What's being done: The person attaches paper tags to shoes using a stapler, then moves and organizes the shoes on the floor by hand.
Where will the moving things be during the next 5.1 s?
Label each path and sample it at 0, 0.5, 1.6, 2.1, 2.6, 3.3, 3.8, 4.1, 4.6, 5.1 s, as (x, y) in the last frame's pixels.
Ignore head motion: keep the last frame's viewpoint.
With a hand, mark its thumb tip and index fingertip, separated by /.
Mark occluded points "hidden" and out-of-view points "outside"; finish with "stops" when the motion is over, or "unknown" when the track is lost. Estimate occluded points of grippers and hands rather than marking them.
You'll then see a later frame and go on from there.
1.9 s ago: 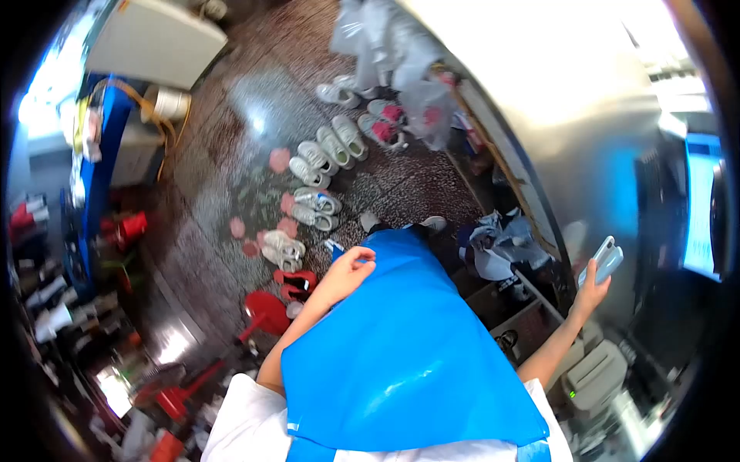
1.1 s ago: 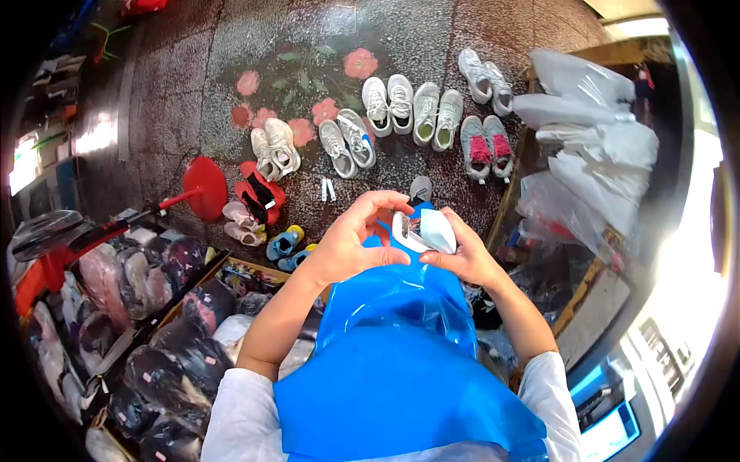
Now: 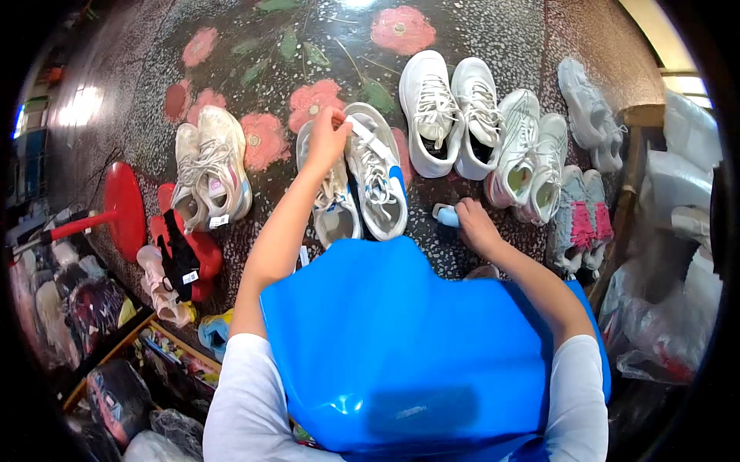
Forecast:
light blue stapler: (447, 215) (454, 206) (454, 206) (454, 206) (454, 206) (461, 227) (430, 240) (419, 238) (413, 233) (409, 235)
white paper tag: (368, 136) (366, 137) (375, 144) (378, 148) (381, 150) (402, 198) (408, 213) (405, 212) (400, 211) (397, 211)
grey sneaker with blue accents: (377, 171) (377, 171) (377, 171) (377, 171) (377, 171) (393, 208) (396, 220) stops
left hand: (350, 123)/(339, 115) (347, 123)/(342, 122) (371, 130)/(369, 133) (375, 141)/(372, 138) (374, 144)/(371, 140) (396, 191)/(392, 183) (401, 205)/(399, 198) (401, 206)/(399, 200) stops
right hand: (462, 226)/(460, 211) (381, 153)/(386, 150) (387, 144)/(384, 146) (388, 152)/(382, 156) (390, 156)/(388, 156) (464, 235)/(464, 209) (437, 237)/(433, 223) (426, 233)/(423, 222) (424, 222)/(418, 220) (420, 222)/(415, 219)

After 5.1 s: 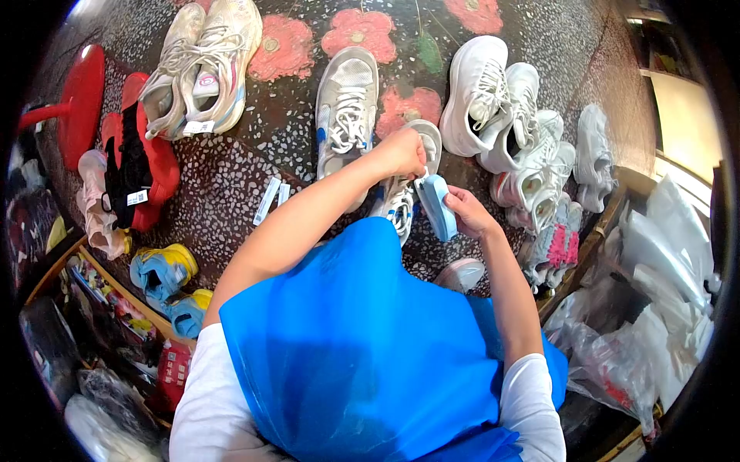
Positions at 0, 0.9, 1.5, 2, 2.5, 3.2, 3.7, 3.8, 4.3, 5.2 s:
light blue stapler: (437, 207) (437, 204) (434, 205) (426, 207) (446, 222) (452, 228) stops
white paper tag: (267, 201) (267, 201) (267, 201) (267, 201) (267, 201) (270, 193) (267, 196) (267, 197) (269, 198) (382, 188)
left hand: (421, 174)/(418, 168) (425, 164)/(419, 159) (438, 183)/(427, 183) (428, 183)/(430, 177) (395, 203)/(397, 180) (267, 202)/(257, 200) (277, 214)/(264, 211) (286, 216)/(272, 217) (274, 220)/(264, 216) (310, 196)/(298, 178)
right hand: (446, 197)/(428, 190) (445, 189)/(429, 189) (433, 192)/(428, 185) (422, 195)/(420, 188) (444, 221)/(451, 208) (457, 225)/(464, 210) (469, 214)/(478, 200) (467, 213)/(475, 198) (462, 213)/(470, 198) (375, 200)/(375, 205)

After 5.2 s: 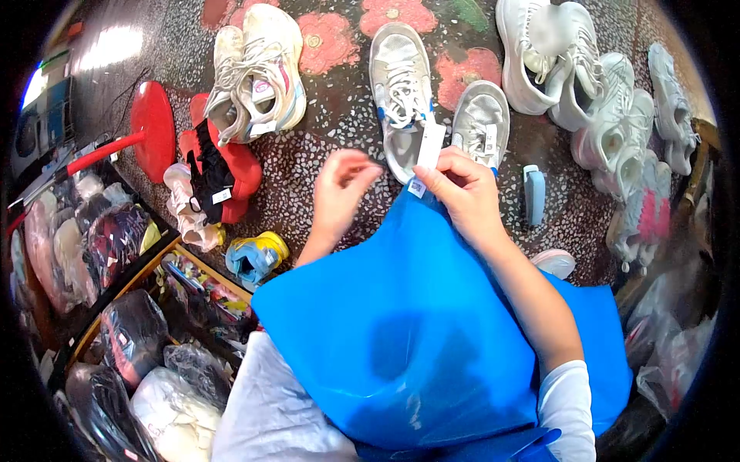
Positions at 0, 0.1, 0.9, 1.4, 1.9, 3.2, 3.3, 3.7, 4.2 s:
white paper tag: (427, 158) (439, 142) (527, 159) (581, 193) (606, 184) (579, 192) (577, 191) (565, 180) (562, 165)
white sneaker, left shoe: (530, 54) (530, 54) (530, 54) (535, 38) (521, 80) stops
white sneaker, right shoe: (576, 67) (576, 67) (576, 67) (578, 66) (561, 112) (560, 121) stops
left hand: (373, 174)/(360, 159) (339, 191)/(324, 185) (333, 170)/(317, 163) (570, 115)/(581, 110) (535, 165)/(545, 159) (523, 135)/(508, 130) (530, 136)/(519, 128) (567, 160)/(566, 151) (561, 155)/(554, 151)
right hand: (426, 171)/(428, 176) (431, 157)/(436, 164) (524, 152)/(527, 161) (589, 194)/(585, 187) (610, 183)/(608, 177) (588, 192)/(589, 192) (586, 190)/(586, 185) (577, 183)/(571, 178) (574, 175)/(575, 167)

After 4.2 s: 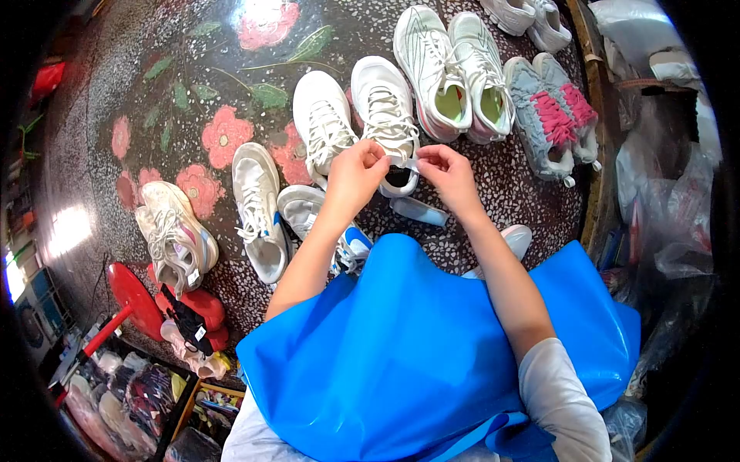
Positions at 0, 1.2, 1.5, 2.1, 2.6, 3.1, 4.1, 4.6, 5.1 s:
white paper tag: (405, 163) (414, 160) (417, 160) (408, 168) (458, 163) (424, 187) (398, 159) (410, 158) (404, 159)
left hand: (388, 160)/(380, 162) (394, 156)/(391, 147) (408, 166)/(400, 150) (402, 165)/(395, 151) (401, 161)/(402, 145) (397, 162)/(396, 146) (390, 161)/(384, 139) (381, 164)/(366, 148) (413, 168)/(396, 150)
right hand: (418, 164)/(418, 155) (430, 158)/(436, 135) (429, 163)/(434, 137) (427, 180)/(429, 174) (466, 142)/(465, 131) (416, 169)/(421, 157) (405, 155)/(408, 139) (433, 161)/(437, 143) (420, 168)/(417, 160)

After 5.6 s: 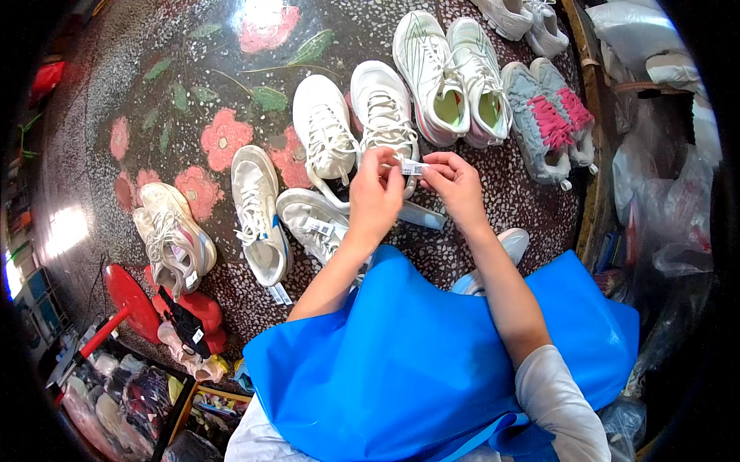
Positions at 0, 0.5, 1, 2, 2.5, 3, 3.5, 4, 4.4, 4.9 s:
light blue stapler: (420, 216) (420, 216) (420, 216) (420, 216) (412, 219) (459, 192) (436, 184) (433, 182) stops
left hand: (398, 170)/(390, 154) (407, 166)/(392, 154) (409, 167)/(395, 154) (410, 168)/(399, 155) (410, 168)/(398, 158) (409, 168)/(398, 157) (412, 169)/(400, 159) (411, 168)/(399, 158) (410, 166)/(399, 158) (414, 181)/(414, 154)
right hand: (424, 171)/(423, 161) (432, 167)/(437, 151) (433, 172)/(441, 149) (431, 179)/(444, 165) (417, 230)/(418, 209) (455, 182)/(451, 170) (435, 210)/(440, 171) (431, 205)/(438, 167) (431, 203)/(440, 169) (426, 202)/(436, 171)

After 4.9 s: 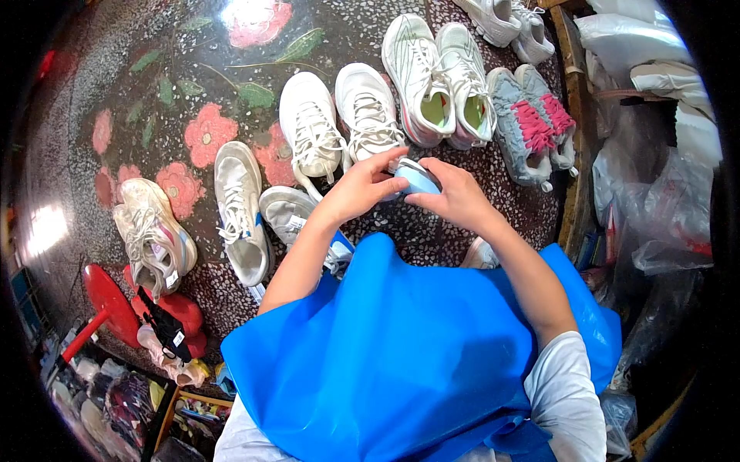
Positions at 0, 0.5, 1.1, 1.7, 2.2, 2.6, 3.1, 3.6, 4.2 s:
light blue stapler: (416, 178) (408, 175) (417, 251) stops
white paper tag: (258, 293) (258, 293) (258, 293) (258, 293) (258, 293) (258, 293) (254, 285) (218, 300) (474, 189)
white sneaker, left shoe: (312, 131) (312, 131) (314, 132) (261, 74) (245, 83) stops
white sneaker, right shoe: (369, 126) (369, 126) (371, 130) (316, 74) (294, 67) stops
white sneaker with green insole, left shoe: (419, 80) (419, 80) (419, 80) (419, 86) (373, 119) stops
white sneaker with green insole, right shoe: (466, 85) (466, 85) (466, 85) (466, 82) (427, 121) stops
left hand: (401, 179)/(401, 153) (395, 178)/(397, 155) (371, 215)/(369, 180) (313, 135)/(306, 117) (279, 269)/(277, 261) (262, 305)/(255, 305) (267, 297)/(261, 300) (231, 303)/(228, 308) (401, 229)/(404, 226)
right hand: (413, 200)/(422, 170) (404, 193)/(413, 163) (409, 253)/(422, 239) (450, 143)/(443, 122) (397, 190)/(393, 168) (364, 196)/(344, 150) (379, 216)/(360, 171) (372, 215)/(367, 182) (469, 190)/(456, 184)

